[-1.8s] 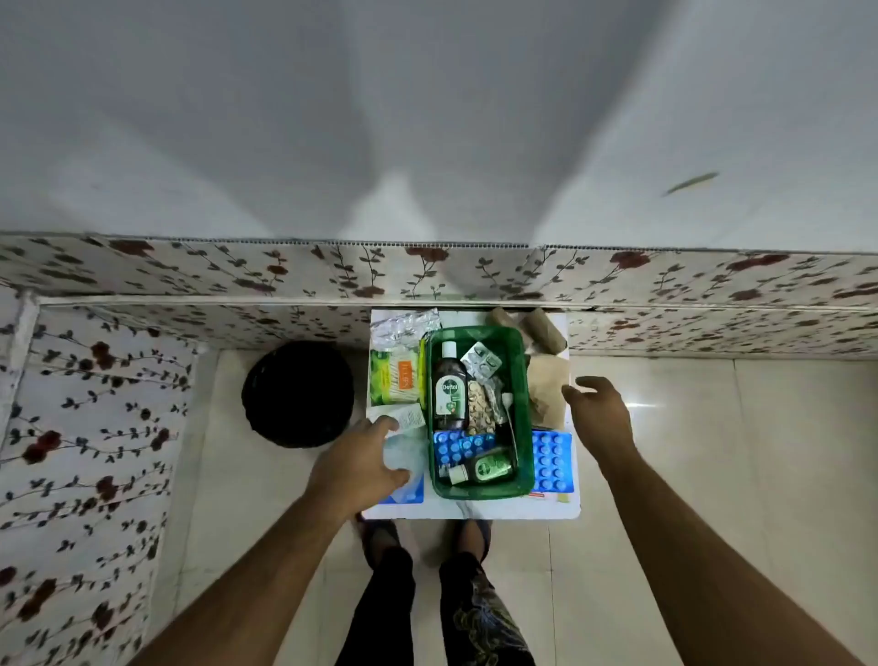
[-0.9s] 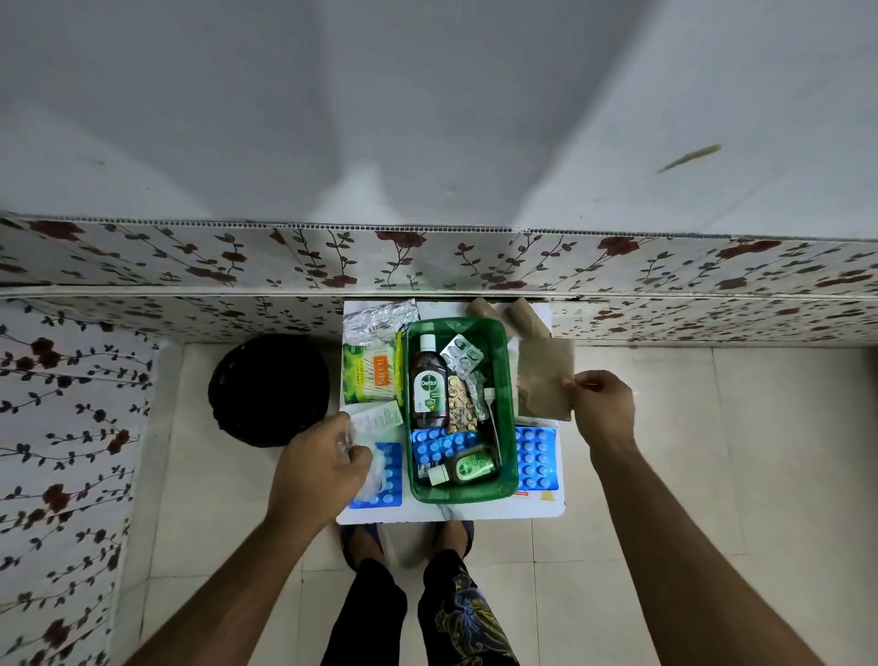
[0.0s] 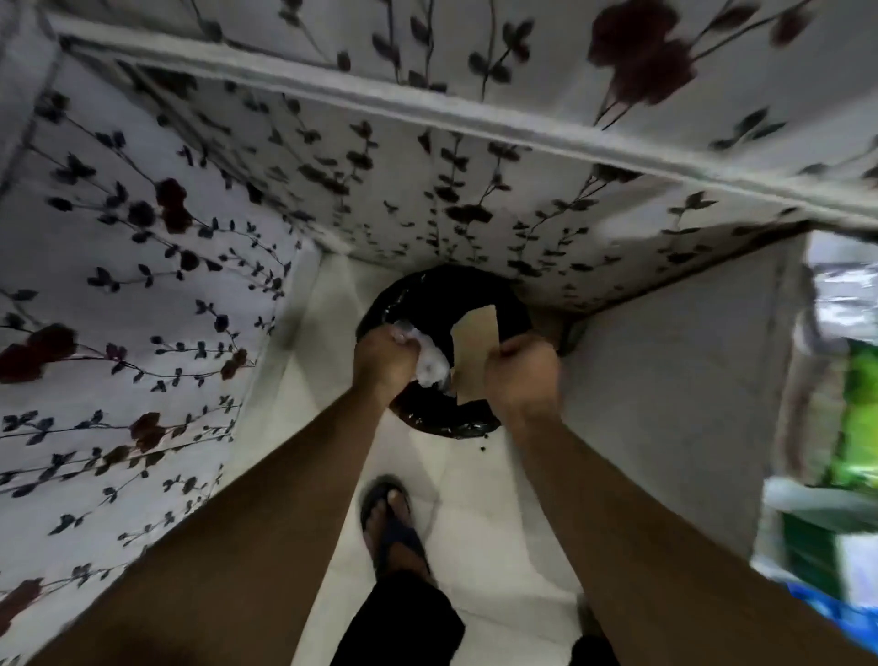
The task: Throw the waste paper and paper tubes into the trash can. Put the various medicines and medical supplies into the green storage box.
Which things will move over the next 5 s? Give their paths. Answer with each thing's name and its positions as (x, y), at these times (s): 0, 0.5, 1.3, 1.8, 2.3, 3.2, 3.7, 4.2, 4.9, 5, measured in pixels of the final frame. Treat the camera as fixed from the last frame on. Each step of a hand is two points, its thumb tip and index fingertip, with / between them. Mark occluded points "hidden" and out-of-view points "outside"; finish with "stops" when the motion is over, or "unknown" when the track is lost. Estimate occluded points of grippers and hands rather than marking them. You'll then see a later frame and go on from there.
crumpled translucent wrapper: (427, 357) (432, 338) hidden hidden hidden hidden hidden hidden hidden hidden
small white and green medicine carton: (840, 560) (840, 560) (863, 539) outside outside outside stops
green and yellow cotton swab packet: (859, 416) (859, 416) (859, 416) (859, 416) (859, 416) (859, 416) (859, 416) (863, 414) outside outside
left hand: (416, 344)/(416, 346) (420, 360)/(419, 355) outside outside outside outside outside outside/(816, 414) outside outside
right hand: (500, 353)/(500, 353) (499, 360)/(498, 363) outside outside outside outside outside outside outside outside

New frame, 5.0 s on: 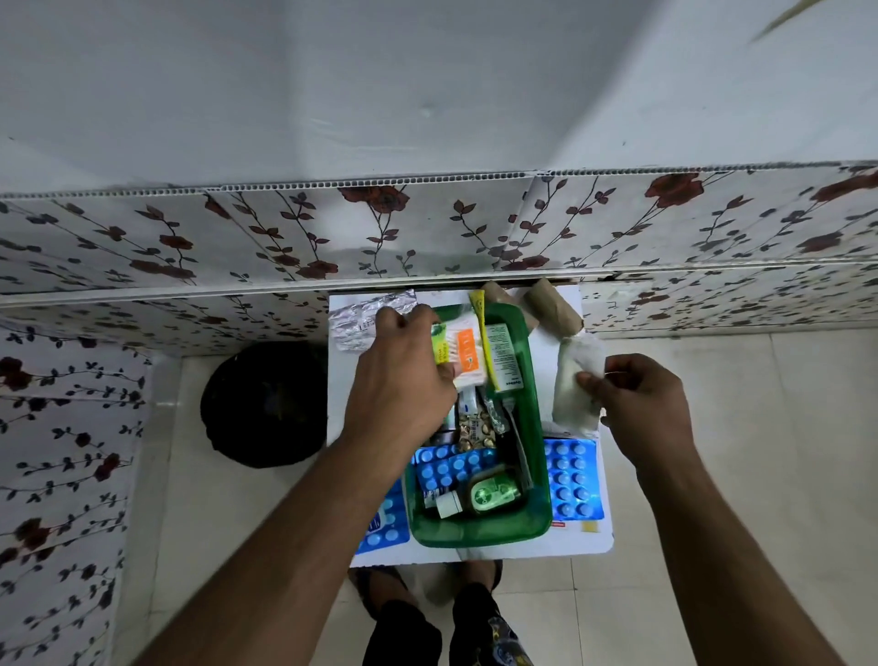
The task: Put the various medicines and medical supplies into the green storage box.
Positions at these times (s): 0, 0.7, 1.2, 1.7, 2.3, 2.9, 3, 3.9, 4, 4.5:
green and yellow cotton swab packet: (460, 349) (458, 363) (447, 365) stops
white gauze roll: (578, 384) (594, 395) (495, 454) (487, 455) (502, 465) stops
small Vaseline jar: (373, 522) (373, 522) (373, 522) (373, 522) (372, 515) (458, 463) (462, 473) hidden hidden hidden
blue pill blister pack: (573, 479) (573, 479) (573, 479) (573, 479) (577, 477) (579, 479) (577, 476) (462, 465) (454, 474) (445, 470)
blue pill blister pack: (386, 518) (386, 518) (386, 518) (386, 518) (386, 518) (386, 518) (386, 518) (386, 518) (386, 518) (367, 515)
left hand: (451, 359)/(433, 317) (431, 401)/(426, 337) (363, 393)/(358, 360) (341, 443)/(348, 416) (371, 543)/(373, 494) (435, 490)/(433, 465) (420, 500)/(427, 488) (326, 488)/(334, 466) (327, 488)/(336, 465) (364, 502)/(346, 462)
right hand: (581, 372)/(596, 371) (602, 385)/(611, 377) (519, 463)/(513, 462) (507, 472)/(494, 446) (571, 477)/(601, 451) (582, 477)/(608, 460) (585, 475)/(610, 463) (486, 454)/(488, 444) (492, 464)/(482, 447) (478, 485)/(473, 403)

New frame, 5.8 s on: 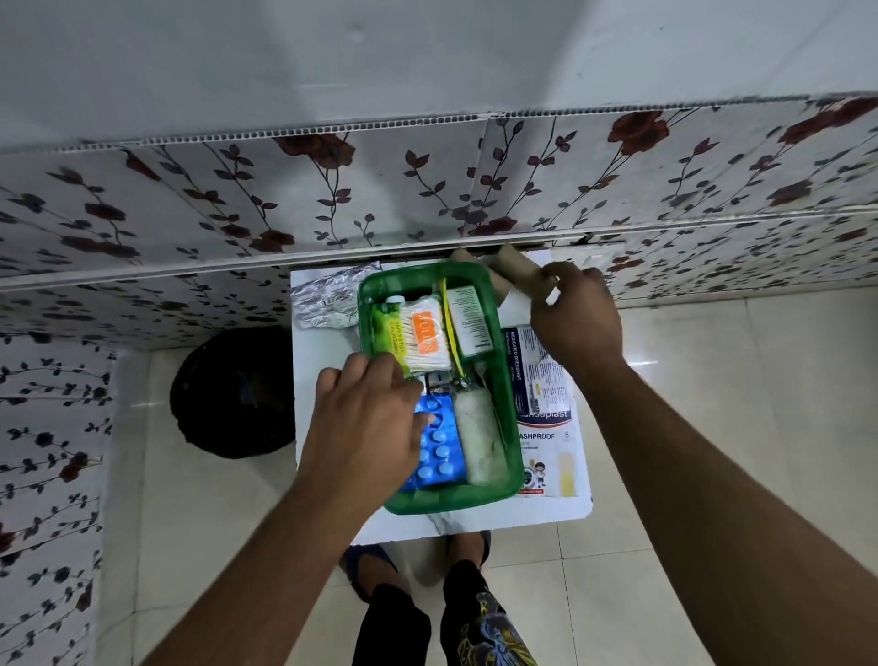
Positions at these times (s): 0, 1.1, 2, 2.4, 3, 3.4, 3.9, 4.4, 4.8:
blue pill blister pack: (435, 442) (413, 441) stops
brown bandage roll: (524, 273) (407, 414) stops
brown bandage roll: (479, 268) (479, 268) (528, 285) (478, 412) (459, 424) stops
silver foil medicine strip: (331, 297) (331, 297) (339, 290) (297, 314) (328, 336) (434, 316) stops
Hansaplast plaster packet: (536, 371) (536, 371) (536, 371) (536, 371) (536, 371) (536, 371) (533, 371) (559, 345) (433, 327)
left hand: (415, 421)/(405, 405) (304, 391)/(318, 370) (349, 308)/(308, 273) (280, 325)/(267, 324) (300, 349)/(303, 320) (408, 303)/(401, 266) (388, 324)/(388, 297) (393, 322)/(408, 309) (401, 320)/(403, 293)
right hand: (548, 294)/(546, 271) (432, 374)/(446, 386) (532, 278)/(538, 311) (472, 450)/(502, 461) (452, 451)/(486, 452) (554, 369)/(552, 370) (527, 365)/(572, 350) (575, 336)/(590, 340) (471, 354)/(451, 346)

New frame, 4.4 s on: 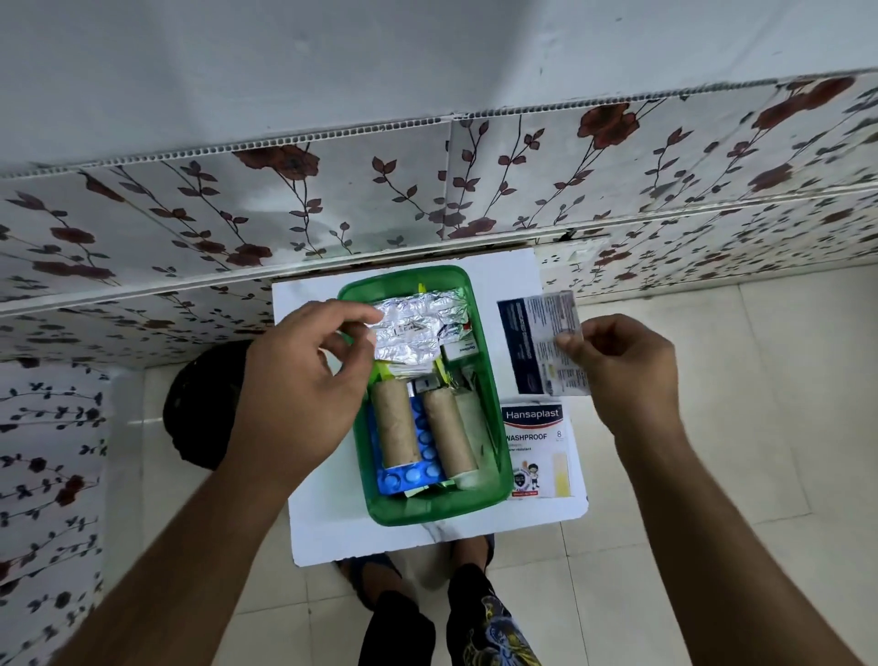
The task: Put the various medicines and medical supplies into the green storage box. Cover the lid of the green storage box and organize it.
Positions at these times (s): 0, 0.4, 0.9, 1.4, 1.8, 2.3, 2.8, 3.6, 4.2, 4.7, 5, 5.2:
Hansaplast plaster packet: (543, 345) (412, 335) (419, 321) (410, 324) (410, 324) (410, 324) (410, 324) (410, 324) (410, 324) hidden hidden hidden
Hansaplast plaster packet: (536, 450) (536, 450) (536, 450) (550, 441) (445, 431) (416, 453) (438, 423) (438, 423) (438, 423) hidden hidden hidden
green storage box: (425, 394) (425, 394) (425, 394) (425, 394) (425, 394) (425, 394) (423, 391) (488, 372) (406, 407) (405, 404) (405, 404) (389, 400)
green lid with yellow label: hidden hidden hidden hidden hidden hidden hidden (374, 404) (351, 359) (377, 402) (390, 402) (399, 402)
left hand: (368, 333)/(382, 319) (378, 330)/(379, 301) (396, 318)/(377, 273) (319, 334)/(317, 306) (303, 377)/(308, 351) (298, 402)/(305, 377) (349, 416)/(353, 403) (335, 406)/(324, 425) (409, 399)/(374, 419) (366, 364)/(344, 356) (340, 357)/(350, 335) (353, 361)/(358, 328)
right hand: (558, 336)/(573, 339) (451, 360)/(430, 353) (539, 410)/(559, 379) (568, 428)/(576, 421) (480, 409)/(470, 390) (409, 465)/(417, 400) (488, 398)/(486, 381) (573, 392)/(554, 403) (453, 420)/(453, 400) (505, 400)/(489, 387) (446, 389)/(465, 358) (449, 385)/(466, 355)

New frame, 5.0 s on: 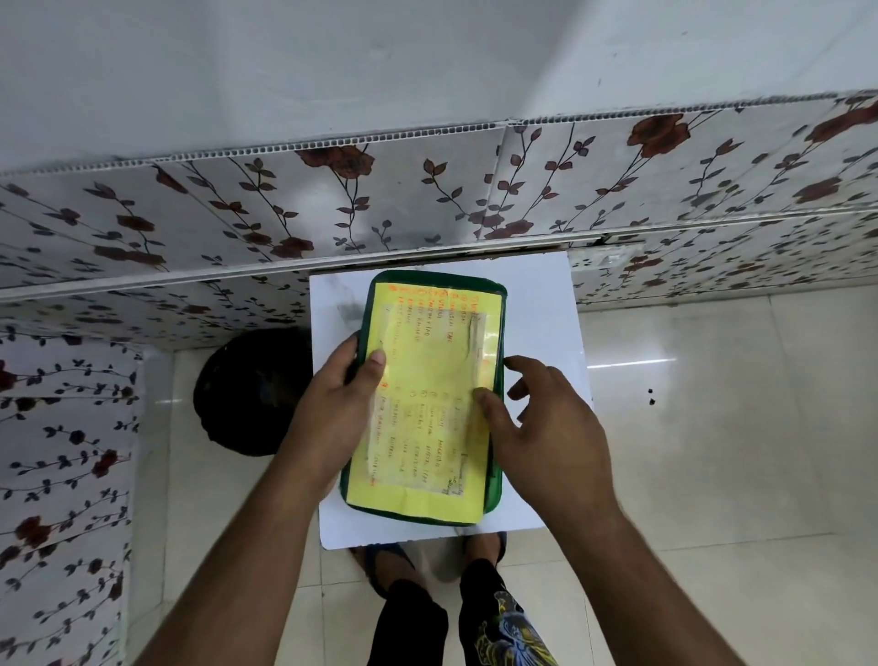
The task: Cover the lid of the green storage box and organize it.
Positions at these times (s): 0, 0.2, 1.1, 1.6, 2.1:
green lid with yellow label: (425, 397) (435, 397) (437, 395) stops
left hand: (379, 351)/(388, 330) (392, 356)/(397, 323) (393, 253)/(414, 277) (394, 261)/(409, 296) (386, 326)/(401, 325)
right hand: (482, 387)/(500, 358) (484, 384)/(500, 355) (504, 260)/(472, 276) (495, 261)/(468, 288) (510, 337)/(480, 335)

